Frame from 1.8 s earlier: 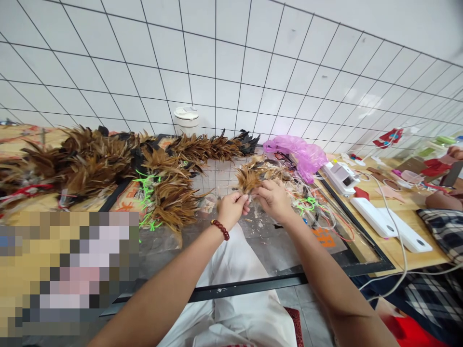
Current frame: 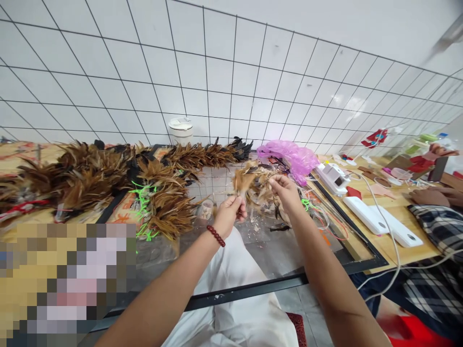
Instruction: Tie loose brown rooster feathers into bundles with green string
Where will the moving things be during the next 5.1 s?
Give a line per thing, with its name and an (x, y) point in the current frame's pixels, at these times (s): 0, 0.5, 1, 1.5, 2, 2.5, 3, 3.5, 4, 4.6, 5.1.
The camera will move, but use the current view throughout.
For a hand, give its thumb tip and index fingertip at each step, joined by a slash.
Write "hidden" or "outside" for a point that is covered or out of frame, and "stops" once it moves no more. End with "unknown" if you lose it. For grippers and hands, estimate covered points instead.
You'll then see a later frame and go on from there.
small bundle of brown feathers: (242, 183) (231, 183) (231, 183) (239, 186) (242, 186) (237, 183) (237, 184) (230, 184) (230, 182) (237, 183) (234, 184)
right hand: (267, 182)/(268, 184) (263, 200)/(256, 201) (255, 197)/(248, 199) (249, 199)/(245, 201) (275, 181)/(274, 176) (249, 198)/(248, 195) (253, 190)/(250, 190) (272, 192)/(267, 187) (267, 182)/(264, 183) (249, 203)/(241, 203) (249, 198)/(245, 194)

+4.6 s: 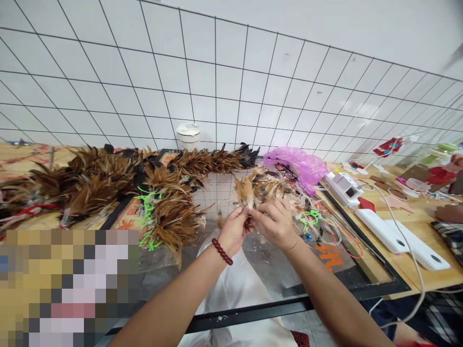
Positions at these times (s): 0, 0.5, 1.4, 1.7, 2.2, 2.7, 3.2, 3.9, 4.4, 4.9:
small bundle of brown feathers: (245, 192) (241, 192) (252, 197) (248, 205) (263, 228) (260, 229) (249, 221) (247, 230) stops
left hand: (254, 206)/(251, 212) (251, 204)/(250, 211) (254, 210)/(252, 220) (255, 216)/(251, 223) (257, 206)/(258, 206) (253, 204)/(254, 210) (250, 200)/(250, 206) (259, 209)/(257, 216) stops
right hand: (257, 213)/(248, 213) (257, 209)/(252, 204) (265, 200)/(263, 193) (253, 216)/(242, 209) (252, 213)/(251, 220) (248, 213)/(246, 224) (253, 211)/(256, 212) (261, 205)/(253, 194) (259, 207)/(252, 197) (261, 205)/(253, 199)

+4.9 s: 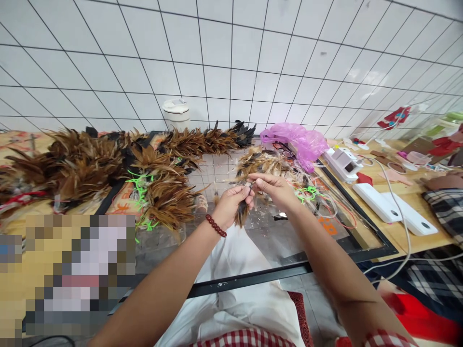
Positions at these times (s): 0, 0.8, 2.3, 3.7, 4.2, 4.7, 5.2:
small bundle of brown feathers: (242, 209) (236, 201) (234, 198) (254, 184) (256, 166) stops
left hand: (254, 188)/(253, 195) (240, 179)/(241, 188) (237, 180)/(237, 192) (255, 160)/(255, 169) (259, 153)/(260, 164) (264, 150)/(263, 167) (264, 147)/(263, 165)
right hand: (255, 183)/(248, 178) (270, 197)/(269, 195) (274, 176)/(273, 177) (262, 176)/(263, 182) (267, 162)/(266, 163) (265, 149)/(265, 156) (266, 149)/(260, 141)

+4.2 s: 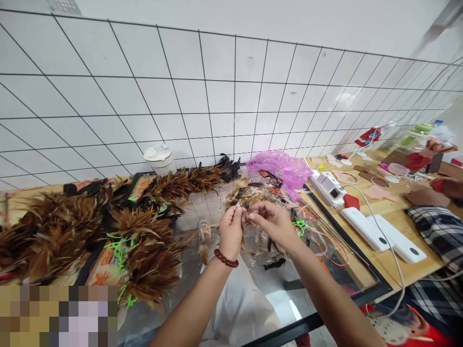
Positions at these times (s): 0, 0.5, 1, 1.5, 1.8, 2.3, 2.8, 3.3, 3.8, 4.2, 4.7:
small bundle of brown feathers: (241, 220) (238, 229) (235, 230) (238, 215) (239, 222) (234, 229) (233, 228) (237, 228) (228, 224) stops
left hand: (243, 206)/(245, 214) (246, 208)/(248, 222) (246, 208)/(247, 222) (245, 211)/(247, 202) (247, 213)/(251, 220) (244, 218)/(241, 223) (242, 208)/(246, 208) (248, 211)/(247, 218) (226, 199)/(227, 204) (221, 201)/(221, 201) (220, 202)/(221, 202)
right hand: (251, 217)/(251, 214) (247, 208)/(247, 213) (247, 209)/(241, 199) (244, 206)/(244, 211) (240, 207)/(241, 213) (262, 187)/(262, 191) (238, 205)/(239, 210) (243, 204)/(243, 207) (301, 216)/(296, 219) (290, 223)/(289, 226) (290, 220)/(288, 221)

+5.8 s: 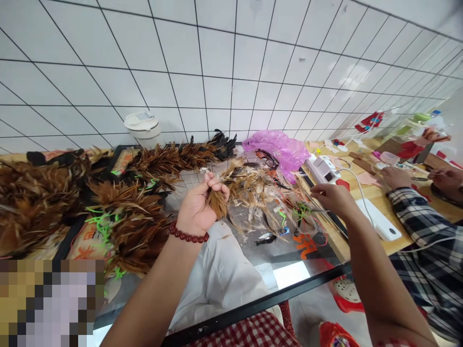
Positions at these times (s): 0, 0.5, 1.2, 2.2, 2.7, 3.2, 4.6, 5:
small bundle of brown feathers: (216, 200) (217, 200) (217, 200) (228, 200) (213, 194) (214, 193) (214, 202) (215, 195)
piece of green string: hidden hidden (293, 208) (275, 186) (216, 167) (228, 173) (225, 183) (234, 178)
left hand: (214, 178)/(210, 174) (216, 179)/(212, 177) (216, 178)/(211, 175) (230, 179)/(231, 183) (215, 174)/(219, 177) (216, 173)/(217, 179) (227, 181)/(228, 190) (222, 178)/(224, 187)
right hand: (311, 193)/(308, 192) (318, 178)/(317, 179) (301, 208)/(296, 204) (277, 191)/(278, 195) (214, 176)/(216, 179) (233, 164)/(236, 168) (229, 187)/(230, 188) (244, 168)/(243, 165)

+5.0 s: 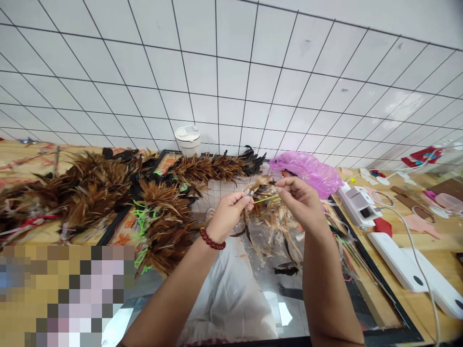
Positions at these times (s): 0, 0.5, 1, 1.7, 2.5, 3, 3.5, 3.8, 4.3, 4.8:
small bundle of brown feathers: (244, 212) (251, 221) (247, 216) (249, 219) (247, 215) (250, 219) (248, 220) (249, 220) (244, 218) (255, 229)
piece of green string: (265, 199) (262, 203) (263, 195) (259, 197) (258, 198) (260, 204) (262, 204) (259, 204) (258, 205) (269, 220)
left hand: (253, 197)/(254, 206) (263, 206)/(264, 216) (259, 201)/(259, 209) (263, 201)/(262, 209) (258, 197)/(256, 209) (265, 201)/(261, 217) (264, 202)/(260, 211) (267, 204)/(260, 215) (255, 200)/(254, 210) (276, 223)/(273, 233)
right hand: (278, 191)/(276, 187) (266, 199)/(262, 197) (277, 191)/(275, 188) (262, 194)/(260, 188) (259, 196)/(260, 194) (260, 201)/(258, 204) (261, 196)/(258, 196) (259, 202)/(256, 203) (267, 205)/(264, 211) (263, 207)/(261, 213)

